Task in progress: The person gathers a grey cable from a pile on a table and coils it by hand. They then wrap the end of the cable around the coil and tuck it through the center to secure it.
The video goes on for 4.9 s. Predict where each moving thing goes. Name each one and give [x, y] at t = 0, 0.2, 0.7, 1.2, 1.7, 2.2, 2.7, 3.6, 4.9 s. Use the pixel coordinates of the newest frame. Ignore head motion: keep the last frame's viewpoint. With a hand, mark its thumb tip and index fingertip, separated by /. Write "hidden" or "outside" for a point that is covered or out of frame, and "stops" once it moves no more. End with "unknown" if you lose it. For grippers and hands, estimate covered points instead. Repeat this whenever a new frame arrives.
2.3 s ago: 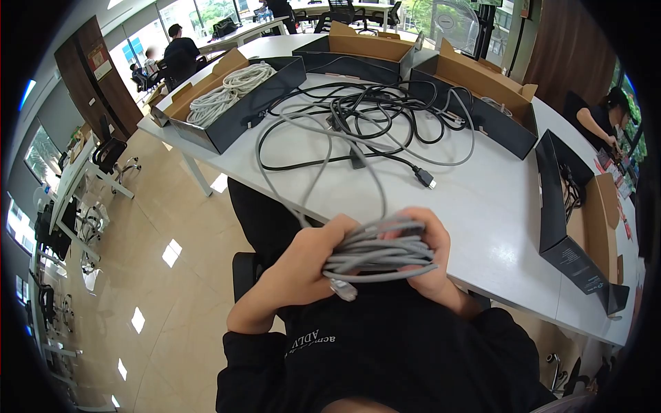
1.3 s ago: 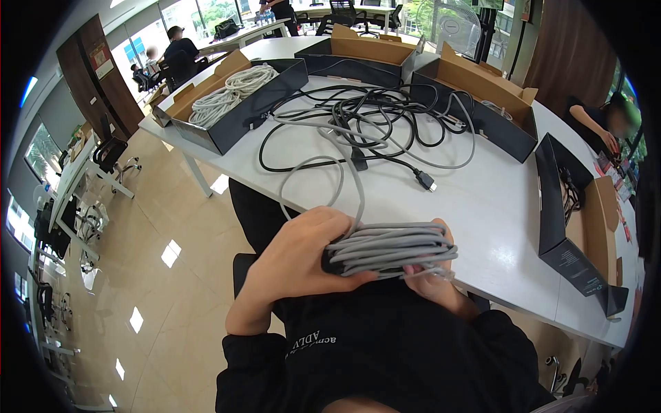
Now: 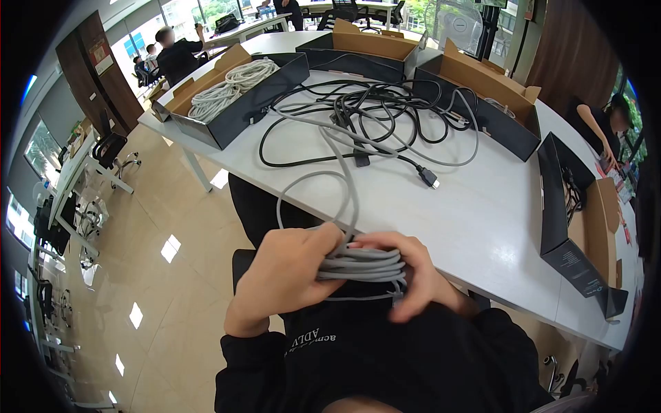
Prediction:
grey network cable: [362, 265] [370, 273] [376, 283] [365, 288] [348, 278] [374, 287] [445, 242] [444, 215] [455, 209]
left hand: [343, 271]/[334, 248] [348, 283]/[349, 254] [360, 298]/[364, 232] [350, 297]/[351, 279] [203, 174]/[222, 167] [178, 146]/[190, 138] [221, 140]/[232, 147] [359, 252]/[360, 235] [257, 174]/[258, 191]
right hand: [379, 295]/[358, 246] [374, 285]/[367, 264] [390, 286]/[382, 275] [384, 291]/[377, 281] [378, 288]/[373, 277] [416, 309]/[407, 283] [478, 258]/[463, 246] [487, 231]/[465, 234] [493, 226]/[474, 227]

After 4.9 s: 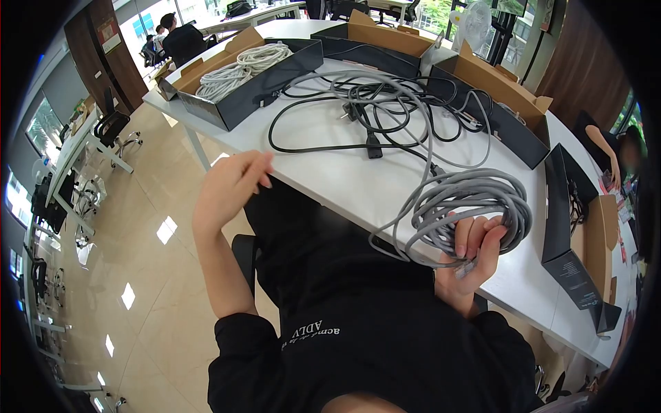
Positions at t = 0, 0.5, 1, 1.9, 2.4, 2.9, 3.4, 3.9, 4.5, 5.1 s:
grey network cable: [470, 209] [466, 210] [462, 213] [463, 204] [442, 206] [419, 220] [434, 213] [410, 211] [397, 258] [428, 225]
left hand: [268, 157]/[266, 175] [367, 211]/[395, 259] [371, 278]/[403, 280] [232, 307]/[263, 283] [351, 324]/[379, 248] [342, 203]/[347, 206] [413, 266]/[406, 198] [389, 220]/[389, 198] [376, 280]/[382, 242] [374, 299]/[389, 226]
right hand: [506, 229]/[488, 228] [504, 234]/[483, 231] [503, 234]/[482, 231] [497, 220]/[477, 220] [481, 217]/[460, 219] [452, 231]/[441, 225] [478, 224]/[453, 228] [421, 238]/[416, 228] [400, 267]/[408, 252] [463, 218]/[457, 248]

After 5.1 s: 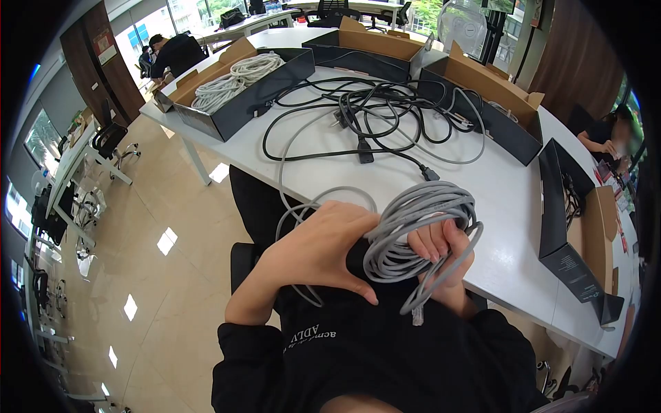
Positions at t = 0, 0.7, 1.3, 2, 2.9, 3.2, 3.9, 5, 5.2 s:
grey network cable: [418, 225] [428, 260] [385, 273] [362, 282] [372, 274] [388, 245] [419, 239] [365, 282] [373, 282]
left hand: [368, 300]/[381, 229] [413, 277]/[406, 236] [362, 277]/[356, 249] [338, 278]/[349, 256] [347, 266]/[357, 250] [343, 247]/[332, 195] [369, 310]/[405, 239] [328, 287]/[330, 265] [337, 287]/[343, 262]
right hand: [453, 217]/[448, 247] [447, 248]/[438, 231] [394, 276]/[382, 221] [404, 344]/[361, 281] [365, 291]/[366, 271] [399, 275]/[397, 253] [468, 271]/[456, 264] [381, 302]/[379, 276] [385, 309]/[386, 290]

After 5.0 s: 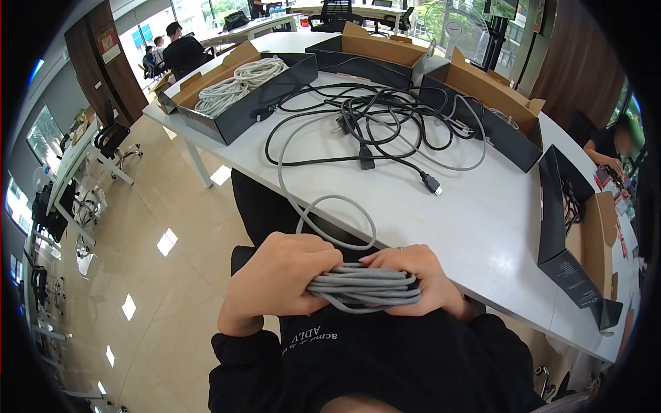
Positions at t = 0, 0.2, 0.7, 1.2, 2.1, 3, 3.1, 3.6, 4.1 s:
grey network cable: [365, 286] [372, 287] [433, 244] [448, 237] [433, 225] [385, 270] [386, 272] [374, 274] [373, 279]
left hand: [328, 291]/[331, 269] [337, 291]/[343, 266] [304, 258]/[332, 234] [362, 261]/[354, 255] [320, 206]/[400, 203] [368, 272]/[362, 251] [373, 276]/[362, 254] [349, 288]/[350, 264] [355, 292]/[345, 272]
right hand: [380, 306]/[378, 281] [384, 313]/[385, 294] [450, 277]/[452, 265] [469, 260]/[464, 260] [464, 240]/[454, 268] [379, 273]/[372, 237] [374, 274]/[380, 223] [383, 298]/[380, 243] [378, 294]/[369, 266]

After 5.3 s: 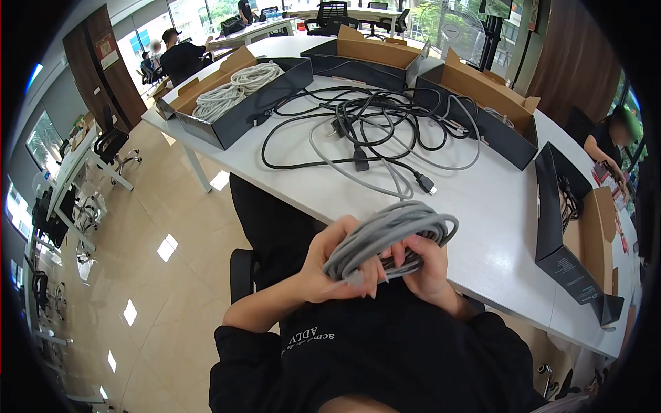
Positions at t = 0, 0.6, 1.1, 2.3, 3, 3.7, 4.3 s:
grey network cable: [388, 237] [352, 210] [365, 206] [371, 218] stops
left hand: [364, 292]/[379, 228] [351, 261]/[337, 266] [359, 240]/[348, 243] [387, 267]/[382, 248] [388, 268]/[381, 259] [384, 271]/[380, 260] [385, 275]/[381, 259]
right hand: [408, 235]/[402, 253] [446, 242]/[438, 205] [419, 247]/[411, 245] [396, 265]/[388, 260] [393, 268]/[391, 268] stops

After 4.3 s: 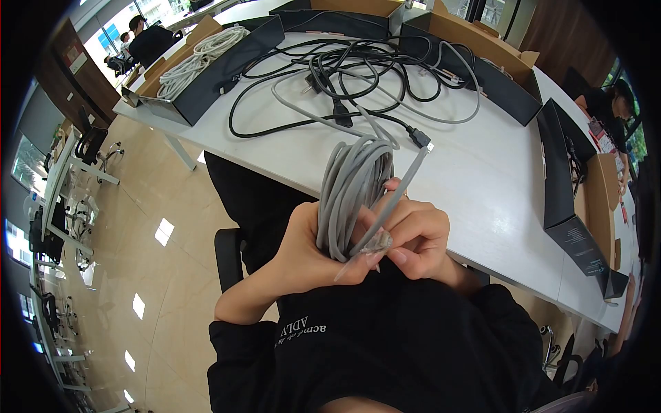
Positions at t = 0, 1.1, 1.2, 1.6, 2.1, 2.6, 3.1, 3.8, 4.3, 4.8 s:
left hand: [378, 260]/[373, 240] [378, 261]/[371, 244] [377, 258]/[372, 241] [375, 260]/[371, 239] [375, 263]/[366, 241] [364, 262]/[369, 221] [359, 263]/[361, 227] [352, 270]/[350, 241] [351, 271]/[341, 238] [351, 269]/[345, 236]
right hand: [387, 256]/[388, 254] [386, 260]/[386, 258] [388, 258]/[383, 257] [387, 256]/[380, 255] [387, 256]/[382, 253] [386, 235]/[381, 232] [384, 236]/[382, 230] [375, 242]/[377, 235] [371, 245]/[375, 236] [369, 248]/[361, 221]

